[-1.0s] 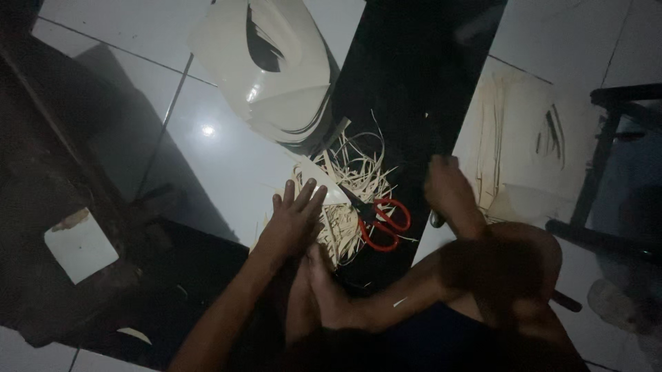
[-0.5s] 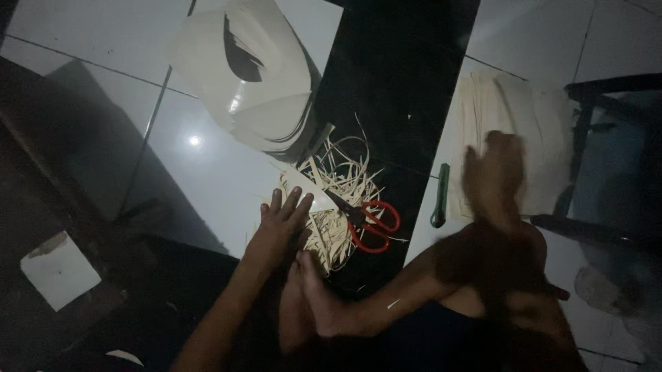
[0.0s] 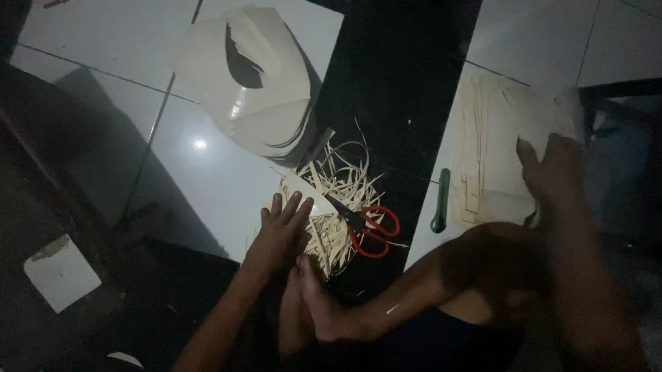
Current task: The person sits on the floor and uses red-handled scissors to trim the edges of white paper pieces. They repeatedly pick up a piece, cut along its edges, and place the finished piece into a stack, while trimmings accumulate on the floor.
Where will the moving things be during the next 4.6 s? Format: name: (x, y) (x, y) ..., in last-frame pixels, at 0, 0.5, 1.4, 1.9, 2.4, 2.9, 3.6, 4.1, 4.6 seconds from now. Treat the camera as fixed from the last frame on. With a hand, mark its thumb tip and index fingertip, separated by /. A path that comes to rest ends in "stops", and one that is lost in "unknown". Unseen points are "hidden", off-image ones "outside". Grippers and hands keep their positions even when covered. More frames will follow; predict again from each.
red-handled scissors: (359, 222) (359, 222) (359, 222) (359, 222) (359, 222) (359, 222) (359, 222) (359, 222) (374, 234)
fanned stack of white paper pieces: (512, 150) (506, 148) (434, 129) (397, 135) (399, 136) (393, 133) (381, 129) (374, 133) (374, 133)
white paper piece with cutout: hidden hidden hidden hidden hidden hidden (379, 140) (397, 189) (271, 170)
left hand: (312, 234)/(313, 195) (311, 236)/(311, 198) (315, 233)/(315, 194) (311, 237)/(311, 200) (332, 190)/(318, 170) (373, 182)/(366, 175) (347, 183)/(346, 141) (360, 214)/(375, 190) (307, 234)/(295, 181)
right hand: (513, 131)/(555, 122) (466, 142)/(524, 115) (369, 129)/(431, 69) (329, 142)/(367, 88) (461, 119)/(493, 117) (437, 133)/(452, 141) (378, 159)/(387, 129) (385, 219)/(389, 209) (371, 232)/(366, 207)

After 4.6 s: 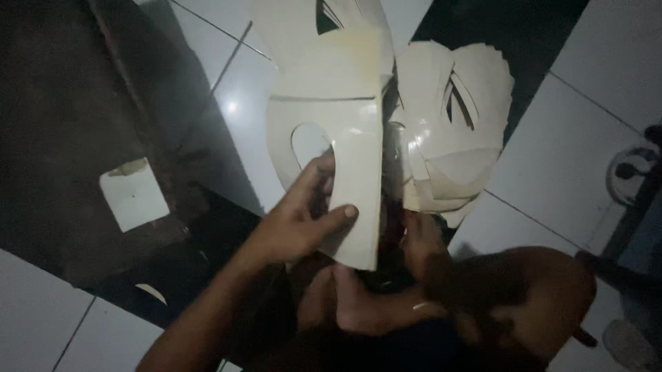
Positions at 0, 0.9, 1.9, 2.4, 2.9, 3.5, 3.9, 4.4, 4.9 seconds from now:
red-handled scissors: (417, 231) (421, 243) (407, 263) (405, 262) (399, 266) (399, 260) (409, 224) (399, 226) (407, 217)
white paper piece with cutout: (336, 139) (311, 130) (319, 123) (322, 131) (327, 146) (330, 164) (342, 171) (335, 173) (343, 181)
left hand: (359, 212)/(357, 156) (367, 184)/(335, 131) (358, 184)/(330, 133) (361, 181)/(332, 129) (359, 183)/(338, 143) (363, 183)/(342, 170) (381, 196)/(357, 184) (371, 183)/(359, 175) (384, 201)/(373, 186)
right hand: (404, 225)/(404, 200) (406, 277)/(400, 266) (397, 280)/(400, 293) (399, 280)/(395, 276) (388, 272)/(390, 276) (405, 249)/(383, 269) (387, 237)/(381, 240) (378, 250)/(378, 244) (379, 240)/(379, 245)

